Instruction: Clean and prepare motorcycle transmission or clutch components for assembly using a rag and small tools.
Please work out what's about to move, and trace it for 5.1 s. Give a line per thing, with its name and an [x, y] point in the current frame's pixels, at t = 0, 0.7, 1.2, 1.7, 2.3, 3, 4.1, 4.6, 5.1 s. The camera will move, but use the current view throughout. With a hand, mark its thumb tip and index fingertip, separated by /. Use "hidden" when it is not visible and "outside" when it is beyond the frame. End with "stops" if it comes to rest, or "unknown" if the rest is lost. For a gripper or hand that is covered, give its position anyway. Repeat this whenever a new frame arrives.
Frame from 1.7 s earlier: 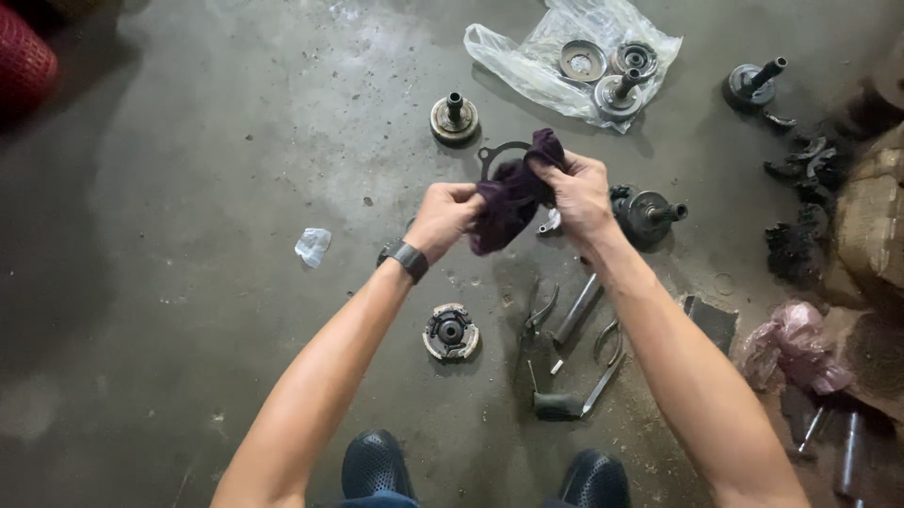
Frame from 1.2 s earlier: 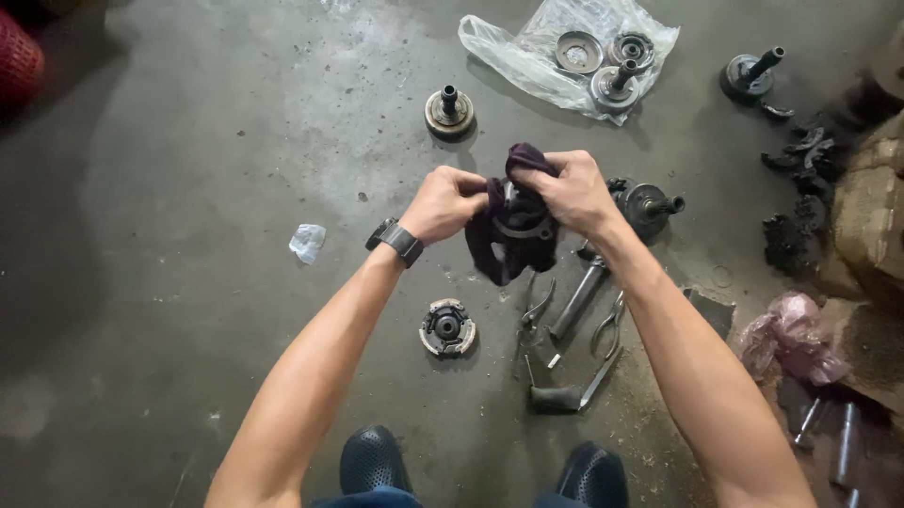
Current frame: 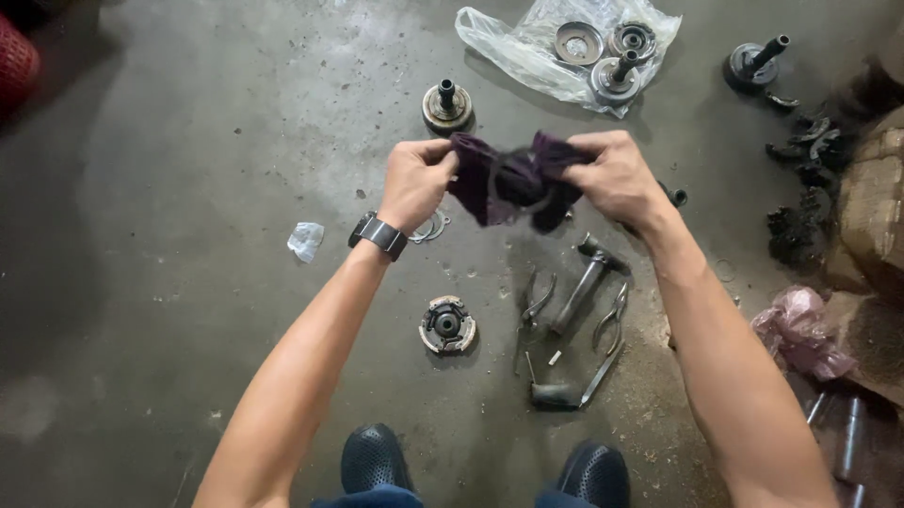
dark purple rag: [514, 178] [520, 179] [467, 167] [440, 118] [463, 92] [508, 209] outside hidden hidden
dark three-tab metal ring: [520, 181] [514, 183] [482, 74] [460, 176] [437, 284] stops
left hand: [464, 159]/[472, 153] [485, 170]/[494, 174] [442, 99]/[454, 93] [382, 25]/[392, 20] [413, 45]/[423, 30] [490, 176]/[498, 157] [469, 206]/[477, 190] [426, 175]/[428, 167] [378, 287]/[383, 274]
right hand: [552, 166]/[543, 157] [530, 150]/[522, 147] [557, 143]/[556, 111] [530, 220]/[533, 226] [459, 237]/[469, 195] [527, 188]/[535, 143] [709, 217]/[742, 196] [470, 244]/[470, 230] [429, 255]/[434, 250]

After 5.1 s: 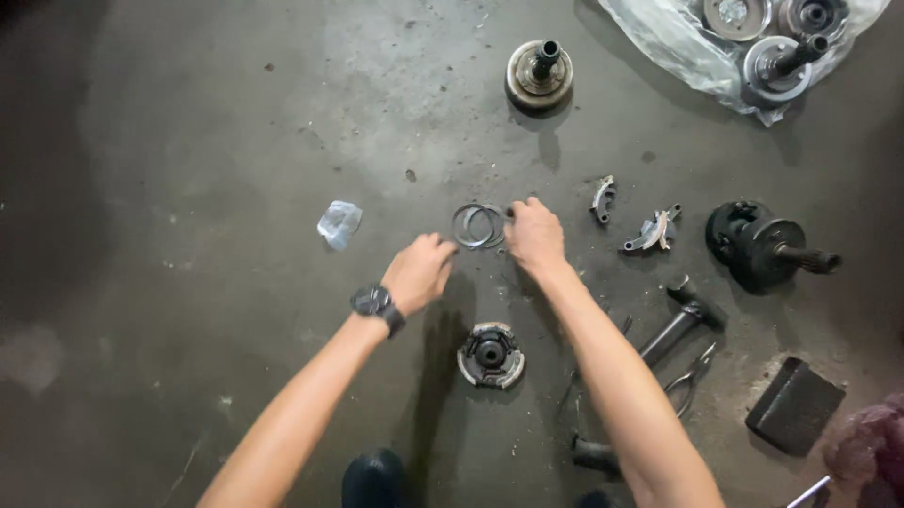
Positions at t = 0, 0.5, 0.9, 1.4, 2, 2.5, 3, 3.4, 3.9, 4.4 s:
silver three-tab metal ring: [484, 226] [554, 213] [604, 287] [503, 370] [500, 367] [499, 369] [500, 371] [507, 363] stops
curved-handle metal pliers: [610, 359] [610, 359] [610, 359] [610, 359] [610, 359] [610, 359] [610, 359] [610, 359] [606, 343] [555, 394]
left hand: [448, 265]/[455, 248] [457, 281]/[466, 251] [467, 318]/[473, 292] [472, 362]/[465, 351] [482, 363]/[469, 356] [481, 368]/[466, 355] [482, 370]/[468, 359] [482, 373]/[469, 363] [486, 383]/[477, 353] [493, 366]/[472, 356]
right hand: [510, 224]/[516, 218] [549, 223]/[562, 203] [618, 296]/[618, 292] [529, 369]/[522, 370] [521, 373]/[515, 376] [521, 376]/[520, 387] [525, 368]/[546, 381] [543, 359]/[556, 362] [595, 354]/[625, 368] [541, 395]/[544, 386]

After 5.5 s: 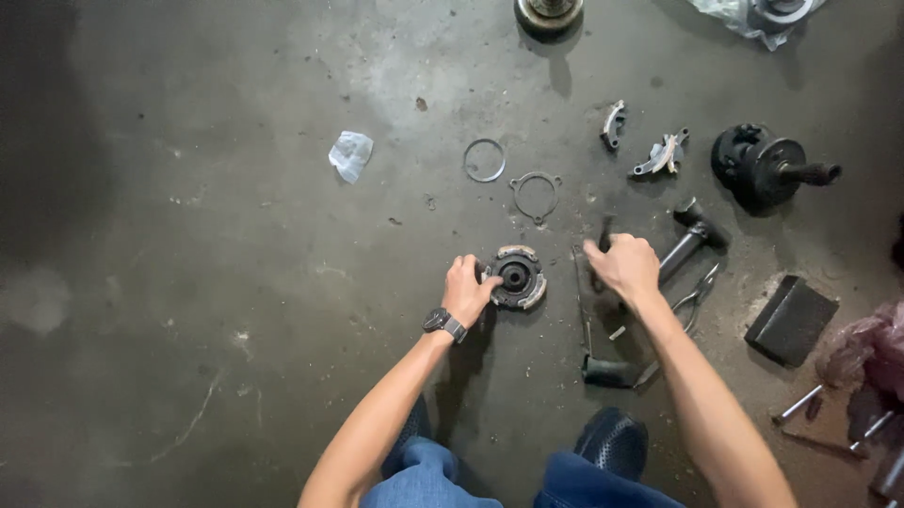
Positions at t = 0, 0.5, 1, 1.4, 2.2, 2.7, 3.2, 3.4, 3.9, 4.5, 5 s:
dark three-tab metal ring: [535, 196] [535, 196] [535, 196] [535, 196] [535, 196] [535, 196] [535, 196] [535, 196] [535, 196] [532, 177] [528, 158]
thin plain metal ring: [484, 159] [484, 159] [484, 159] [484, 159] [542, 178] [515, 248] [512, 264] [511, 267] [511, 264] hidden hidden
curved-handle metal pliers: [603, 246] [601, 232] [599, 220] stops
left hand: [499, 279]/[478, 268] [490, 269]/[466, 265] [492, 275]/[469, 272] [493, 276]/[468, 273] [480, 244]/[477, 251] [490, 251]/[494, 246] [494, 271]/[482, 273] [491, 268]/[470, 263] [490, 269]/[472, 263] [489, 262]/[473, 256] [482, 258]/[470, 254]
right hand: [595, 236]/[605, 252] [516, 164]/[524, 151] [495, 157]/[504, 145] [504, 165]/[513, 152] [536, 190]/[546, 171] [545, 277]/[547, 255] [539, 266]/[543, 257] [537, 269]/[549, 255] [533, 269]/[544, 256] [543, 177]/[562, 181] [575, 181]/[578, 173]

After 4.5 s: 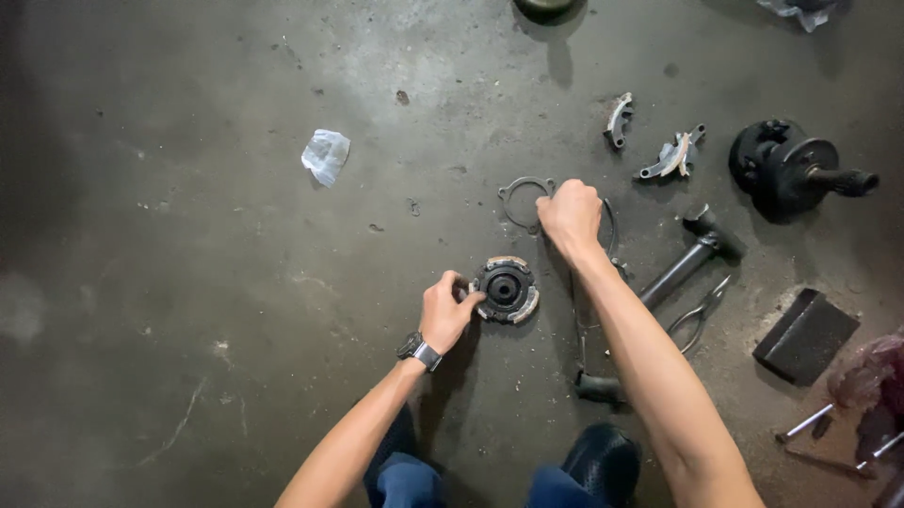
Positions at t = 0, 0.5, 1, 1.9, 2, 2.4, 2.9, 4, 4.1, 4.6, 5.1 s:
dark three-tab metal ring: [528, 202] [523, 180] [527, 182] [508, 292] [508, 293] [508, 285] [508, 289] [507, 304] stops
curved-handle metal pliers: [613, 237] [613, 237] [613, 237] [613, 237] [613, 237] [613, 237] [613, 237] [543, 254] [531, 272] [504, 265] [510, 265]
left hand: [481, 294]/[464, 286] [473, 292]/[461, 284] [462, 282]/[455, 276] [476, 282]/[466, 276] [481, 280]/[469, 274] [487, 282]/[471, 273] [486, 286]/[470, 277] [416, 217]/[413, 208] [416, 217]/[412, 208] [471, 262]/[475, 252] [492, 273]/[488, 266]
right hand: [542, 197]/[563, 200] [576, 207]/[580, 196] [530, 209]/[523, 194] [541, 290]/[532, 290] [532, 292]/[524, 292] [527, 287]/[523, 292] [529, 288]/[550, 295] [537, 281]/[524, 280] [524, 298]/[516, 297] [508, 294]/[505, 290] [511, 297]/[513, 282]

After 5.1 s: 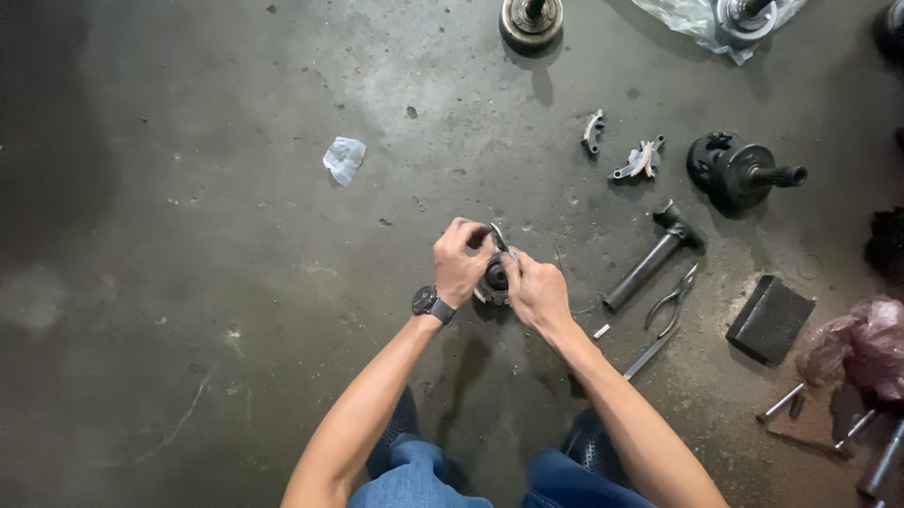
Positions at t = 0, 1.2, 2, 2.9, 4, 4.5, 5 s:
dark three-tab metal ring: [501, 276] [501, 276] [501, 276] [512, 254] stops
curved-handle metal pliers: [503, 247] [506, 245] [574, 261] [537, 311] [529, 306] stops
round three-shoe clutch assembly: [496, 275] [496, 275] [496, 275] [512, 254] stops
left hand: [489, 236]/[485, 230] [494, 235]/[490, 228] [461, 258]/[450, 249] [503, 268]/[505, 264] [510, 276]/[510, 273] [453, 269]/[451, 264] [458, 267]/[458, 257]
right hand: [505, 258]/[506, 250] [509, 252]/[512, 265] [561, 267]/[562, 276] [537, 323]/[535, 337] [522, 320]/[532, 327] stops

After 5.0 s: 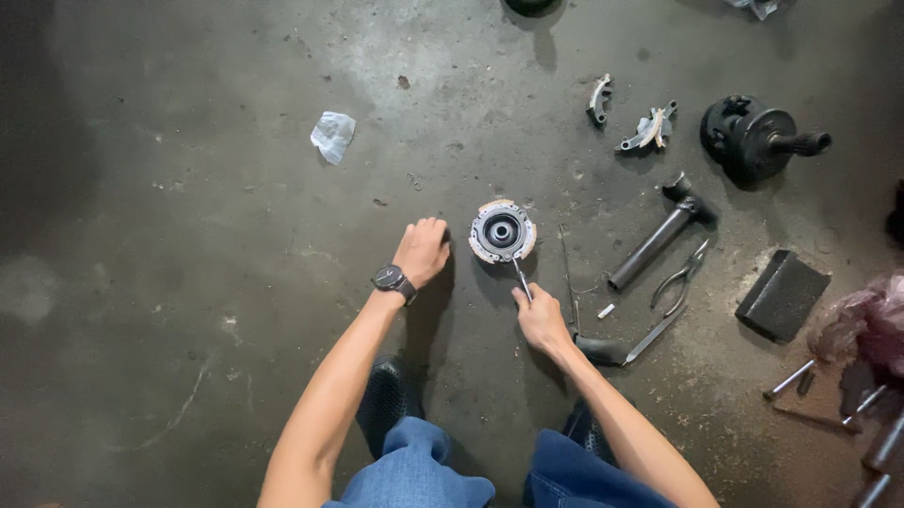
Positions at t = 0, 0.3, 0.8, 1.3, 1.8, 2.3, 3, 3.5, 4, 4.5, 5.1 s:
left hand: [444, 242]/[444, 231] [444, 229]/[443, 228] [479, 238]/[485, 236] [494, 248]/[489, 244] [503, 255]/[499, 247] [497, 268]/[498, 252] [491, 268]/[502, 254] [495, 270]/[506, 256] [495, 272]/[506, 259] [494, 273]/[505, 259] [481, 273]/[495, 258]
right hand: [517, 290]/[525, 300] [515, 291]/[523, 300] [514, 293]/[523, 299] [512, 293]/[521, 302] [512, 293]/[519, 301] [513, 294]/[521, 303] [533, 268]/[533, 284] [534, 266]/[541, 267] [531, 269]/[545, 278] [534, 272]/[551, 278] [530, 275]/[536, 274]

